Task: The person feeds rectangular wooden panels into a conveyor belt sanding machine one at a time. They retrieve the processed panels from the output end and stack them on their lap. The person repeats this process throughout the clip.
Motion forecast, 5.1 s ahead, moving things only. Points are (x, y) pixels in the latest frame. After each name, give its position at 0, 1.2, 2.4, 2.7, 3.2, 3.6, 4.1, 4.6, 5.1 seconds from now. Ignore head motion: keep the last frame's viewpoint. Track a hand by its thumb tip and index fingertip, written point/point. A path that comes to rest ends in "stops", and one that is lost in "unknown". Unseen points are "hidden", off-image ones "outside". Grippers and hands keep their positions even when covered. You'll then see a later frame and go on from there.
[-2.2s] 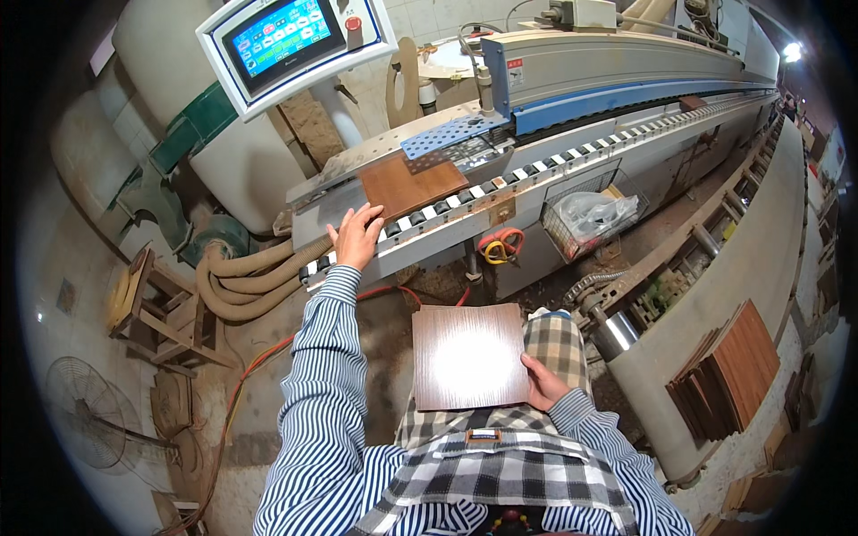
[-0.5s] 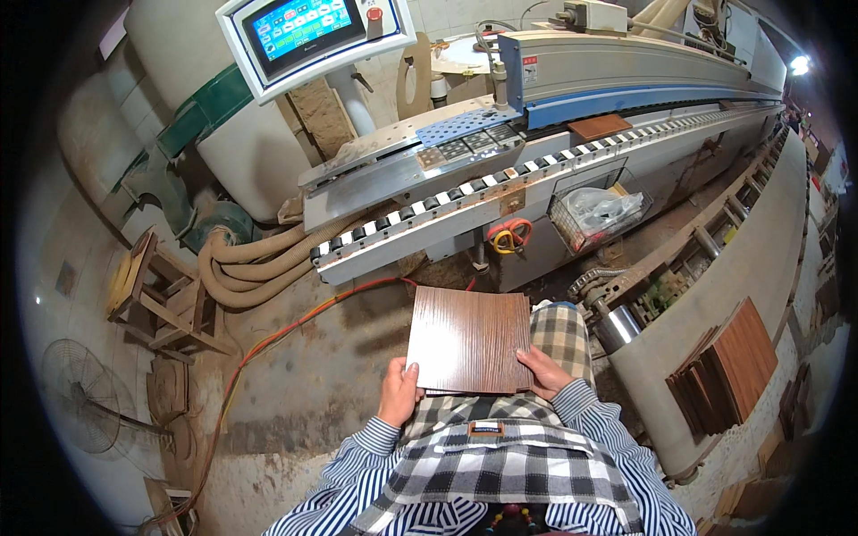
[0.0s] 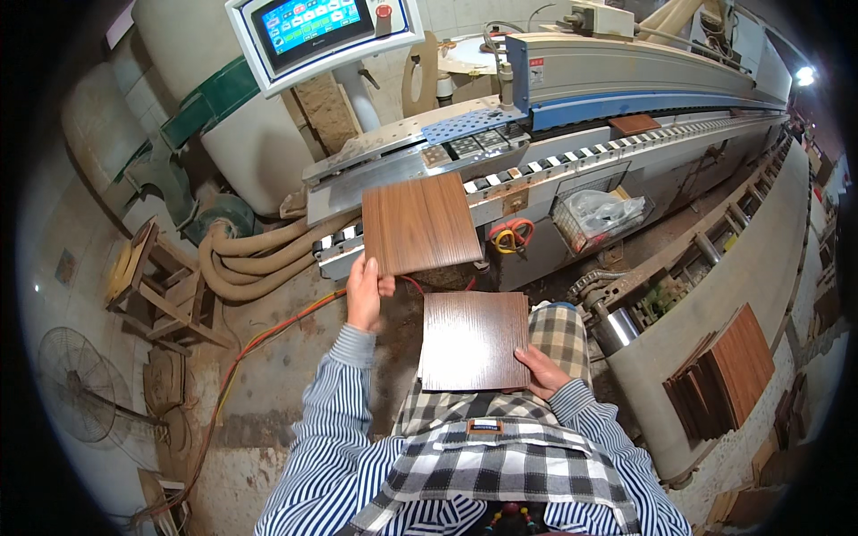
brown wooden panel: (420, 224) (425, 163) (569, 134) stops
brown wooden panel: hidden hidden hidden hidden (463, 337) (436, 283) (429, 184) (431, 160) (435, 160)
left hand: (373, 258)/(376, 249) (390, 206)/(383, 194) (484, 185)/(482, 168) (430, 273)/(424, 253) (410, 356)/(411, 360) (380, 305)/(389, 306) (399, 226)/(376, 208) (409, 200)/(382, 189) (399, 204)/(389, 187)

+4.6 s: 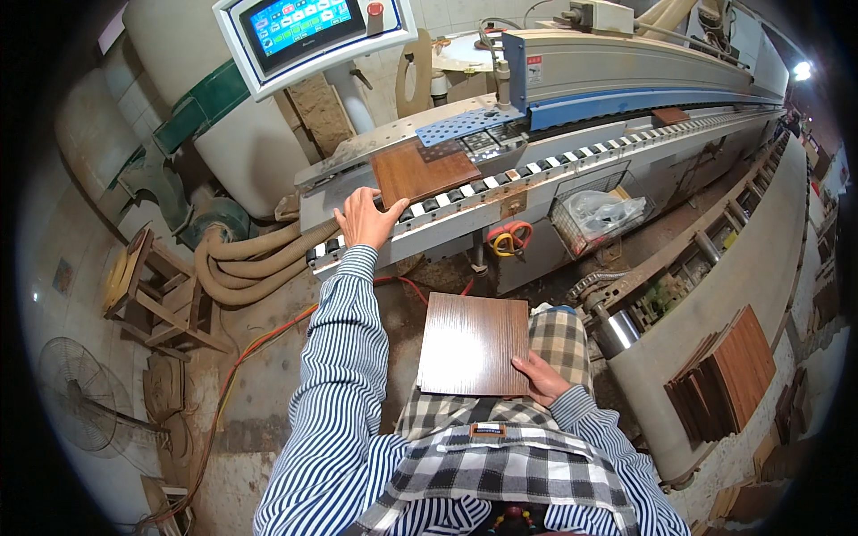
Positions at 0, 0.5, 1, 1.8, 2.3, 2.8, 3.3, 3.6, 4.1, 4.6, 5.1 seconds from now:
stack of brown wooden panels: (475, 344) (473, 345) (473, 346) (474, 346) (466, 347) (506, 358) (472, 343) stops
brown wooden panel: (422, 170) (430, 169) (470, 158) (716, 113) stops
brown wooden panel: hidden hidden hidden hidden (467, 347) (445, 336) (402, 214) (411, 190) (413, 175) (433, 170) (510, 150)
left hand: (402, 204)/(374, 194) (392, 209)/(382, 192) (405, 202)/(397, 187) (480, 202)/(478, 179) (401, 370)/(403, 364) (390, 343)/(393, 346) (382, 243)/(361, 225) (384, 226)/(364, 215) (391, 208)/(373, 193) (386, 209)/(378, 196) (446, 185)/(433, 171)

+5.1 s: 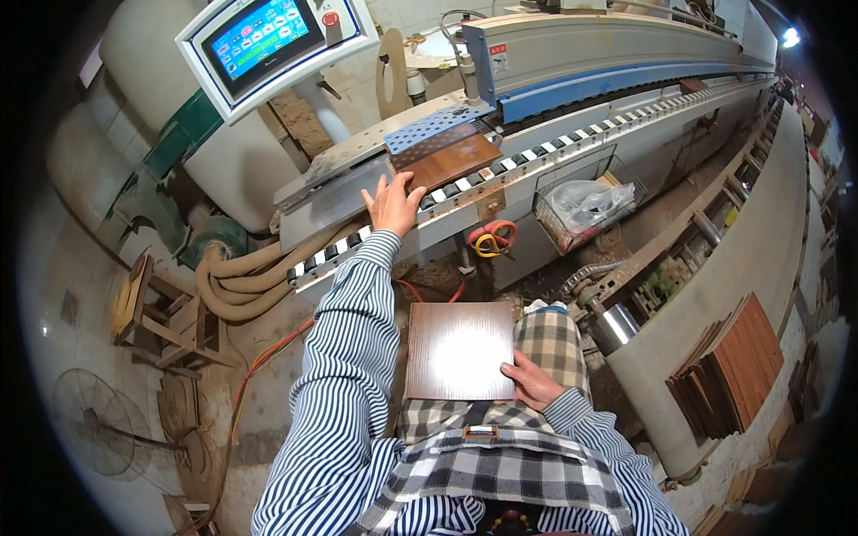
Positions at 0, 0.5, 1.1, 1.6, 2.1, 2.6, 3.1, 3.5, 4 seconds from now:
stack of brown wooden panels: (461, 351) (461, 349) (460, 352) (490, 367) (462, 349) stops
brown wooden panel: (446, 162) (527, 140) stops
brown wooden panel: hidden hidden (429, 364) (378, 367) (336, 242) (354, 197) (361, 197) (377, 190) (448, 161)
left hand: (422, 190)/(409, 176) (453, 194)/(447, 172) (394, 374)/(402, 372) (368, 341)/(378, 346) (360, 251)/(344, 232) (371, 216)/(351, 208) (362, 223)/(353, 207) (363, 221)/(356, 204) (419, 191)/(406, 172)

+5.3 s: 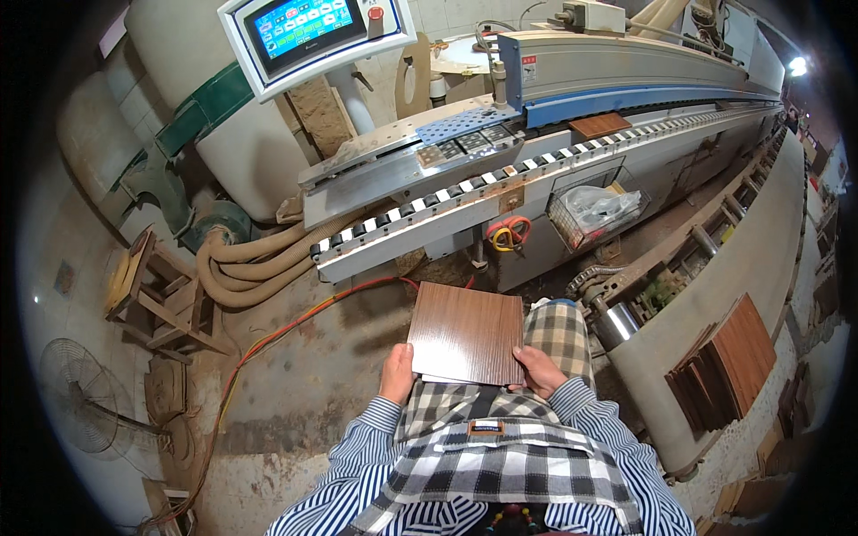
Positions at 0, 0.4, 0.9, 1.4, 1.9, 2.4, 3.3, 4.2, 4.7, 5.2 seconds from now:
brown wooden panel: (464, 334) (415, 243) (404, 175) (406, 164) (413, 164) (449, 153) (596, 113) stops
brown wooden panel: hidden (472, 341) (473, 337) (474, 335) (476, 334) (482, 330) (491, 327) (425, 223) (410, 171) (417, 164)
left hand: (408, 346)/(414, 354) (364, 272)/(376, 278) (380, 222)/(363, 209) (381, 210)/(363, 196) (375, 211)/(366, 197) (393, 203)/(382, 188) (480, 171)/(464, 144) (405, 275)/(394, 246) (395, 209)/(381, 195) (398, 206)/(380, 192)
right hand: (514, 350)/(506, 355) (515, 350)/(506, 352) (516, 352)/(505, 351) (516, 352)/(505, 351) (516, 352)/(505, 350) (514, 353)/(503, 353) (513, 366)/(508, 341) (494, 239)/(478, 235) (535, 326)/(533, 310) (541, 363)/(544, 340)

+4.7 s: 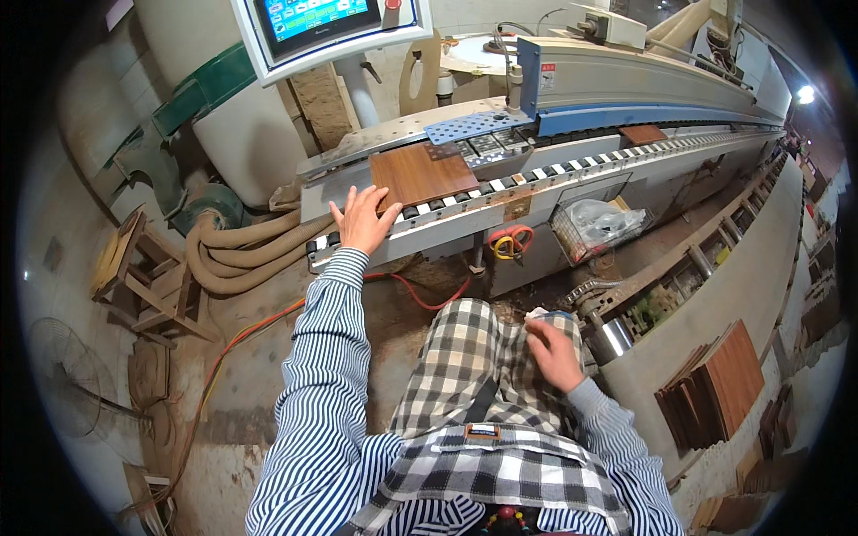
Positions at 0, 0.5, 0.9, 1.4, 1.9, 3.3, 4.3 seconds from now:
brown wooden panel: (422, 174) (430, 167) (437, 167) (451, 165) (505, 155) (685, 166) (685, 166)
stack of brown wooden panels: (724, 379) (724, 379) (724, 379) (724, 379) (724, 379) (708, 379) (562, 341)
left hand: (397, 209)/(382, 192) (400, 205)/(381, 189) (392, 207)/(376, 198) (397, 202)/(383, 194) (449, 186)/(434, 174) (692, 381)/(673, 388) (526, 362)/(525, 333)
right hand: (532, 338)/(531, 322) (535, 374)/(540, 352) (535, 375)/(540, 354) (533, 375)/(539, 355) (533, 375)/(537, 355) (745, 369)/(742, 372) (622, 365)/(599, 354)

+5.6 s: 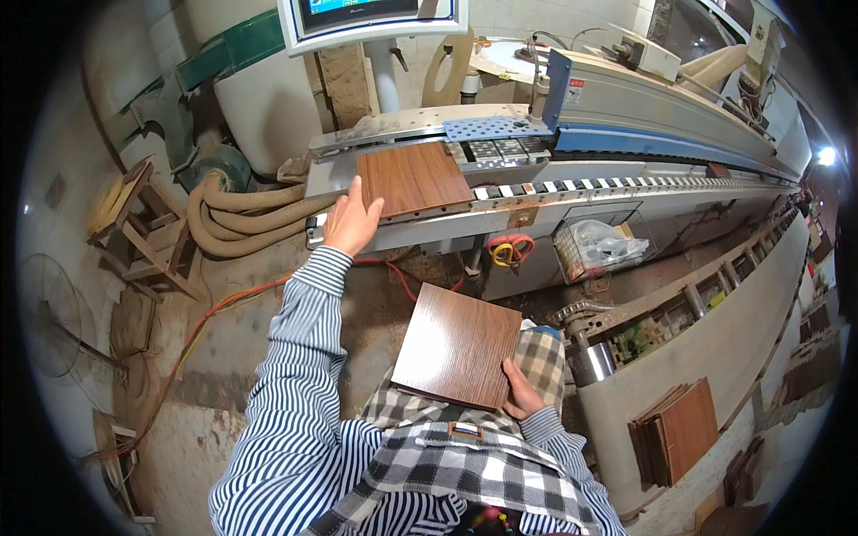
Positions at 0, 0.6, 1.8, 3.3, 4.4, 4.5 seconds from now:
brown wooden panel: (413, 180) (422, 162) (714, 170) stops
brown wooden panel: hidden hidden hidden (404, 171) (422, 165) (431, 165)
left hand: (375, 202)/(358, 188) (378, 200)/(371, 182) (443, 258)/(446, 238) (377, 208)/(361, 191) (383, 195)/(377, 177) (397, 193)/(389, 174)
right hand: (507, 359)/(495, 351) (510, 363)/(490, 360) (504, 367)/(488, 358) (495, 368)/(490, 357) stops

